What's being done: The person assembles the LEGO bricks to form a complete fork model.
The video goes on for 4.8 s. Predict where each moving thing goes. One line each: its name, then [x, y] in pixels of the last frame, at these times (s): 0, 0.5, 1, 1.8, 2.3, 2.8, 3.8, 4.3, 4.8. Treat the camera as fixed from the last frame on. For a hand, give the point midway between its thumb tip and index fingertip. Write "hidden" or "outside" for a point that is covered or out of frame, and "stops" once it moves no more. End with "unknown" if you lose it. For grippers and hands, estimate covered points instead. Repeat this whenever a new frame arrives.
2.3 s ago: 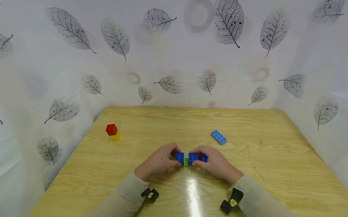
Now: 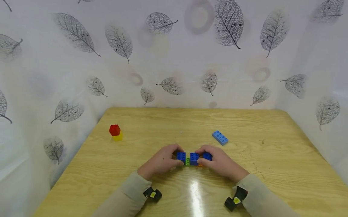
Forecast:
dark blue square brick: [182, 157] [181, 157] [181, 158] [181, 158] [181, 158] [181, 158] [182, 157] [182, 149] [183, 146]
green and orange plates joined with two blue bricks: [194, 159] [194, 159] [194, 160] [194, 160] [194, 160] [194, 160] [195, 161] [195, 153] [195, 150]
light blue long brick: [220, 137] [220, 137] [220, 137] [220, 138] [218, 139] [202, 146] [193, 154] stops
left hand: [184, 159] [184, 159] [183, 161] [182, 162] [182, 162] [182, 162] [183, 160] [183, 152] [184, 148]
right hand: [195, 156] [196, 155] [207, 145] [222, 137] [220, 140] [206, 147] [207, 147] [201, 153] [202, 148]

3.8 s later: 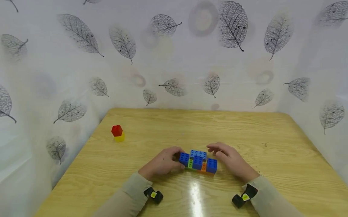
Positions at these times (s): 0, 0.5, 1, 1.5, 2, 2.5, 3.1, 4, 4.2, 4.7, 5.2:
dark blue square brick: [184, 159] [185, 151] [185, 148] [186, 148] [186, 148] [186, 150] [185, 150] stops
green and orange plates joined with two blue bricks: [197, 163] [198, 154] [198, 151] [198, 151] [198, 151] [199, 153] stops
light blue long brick: [198, 155] [198, 155] [198, 155] [198, 155] [197, 159] [198, 162] [197, 162] [198, 163] stops
left hand: [185, 162] [186, 154] [186, 150] [187, 150] [186, 154] [192, 151] [194, 151] [191, 154] [191, 153] [190, 150] [164, 144]
right hand: [210, 149] [204, 155] [205, 150] [204, 150] [204, 151] [203, 150] [200, 151] [199, 153] stops

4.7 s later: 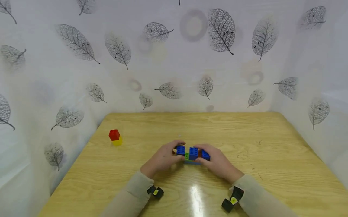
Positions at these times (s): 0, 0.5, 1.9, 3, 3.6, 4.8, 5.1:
red and yellow brick stack: [115, 137] [115, 137] [116, 137] [127, 141] [150, 148] [188, 165] [190, 165]
left hand: [185, 150] [160, 145] [111, 131] [128, 138] [152, 146] [193, 159] [195, 159]
right hand: [195, 153] [193, 153] [193, 153] [195, 152] [197, 148] [197, 146] [194, 147]

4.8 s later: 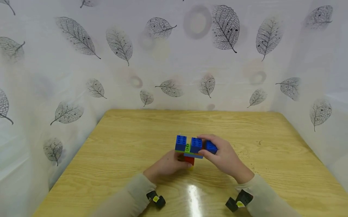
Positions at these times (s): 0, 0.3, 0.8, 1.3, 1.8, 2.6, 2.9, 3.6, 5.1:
red and yellow brick stack: [189, 163] [191, 164] [191, 164] [191, 164] [191, 164] [191, 164] [191, 164] [191, 164] [191, 171]
left hand: [194, 158] [196, 157] [184, 147] [188, 149] [187, 150] [188, 149] [187, 146] [179, 144] [177, 148]

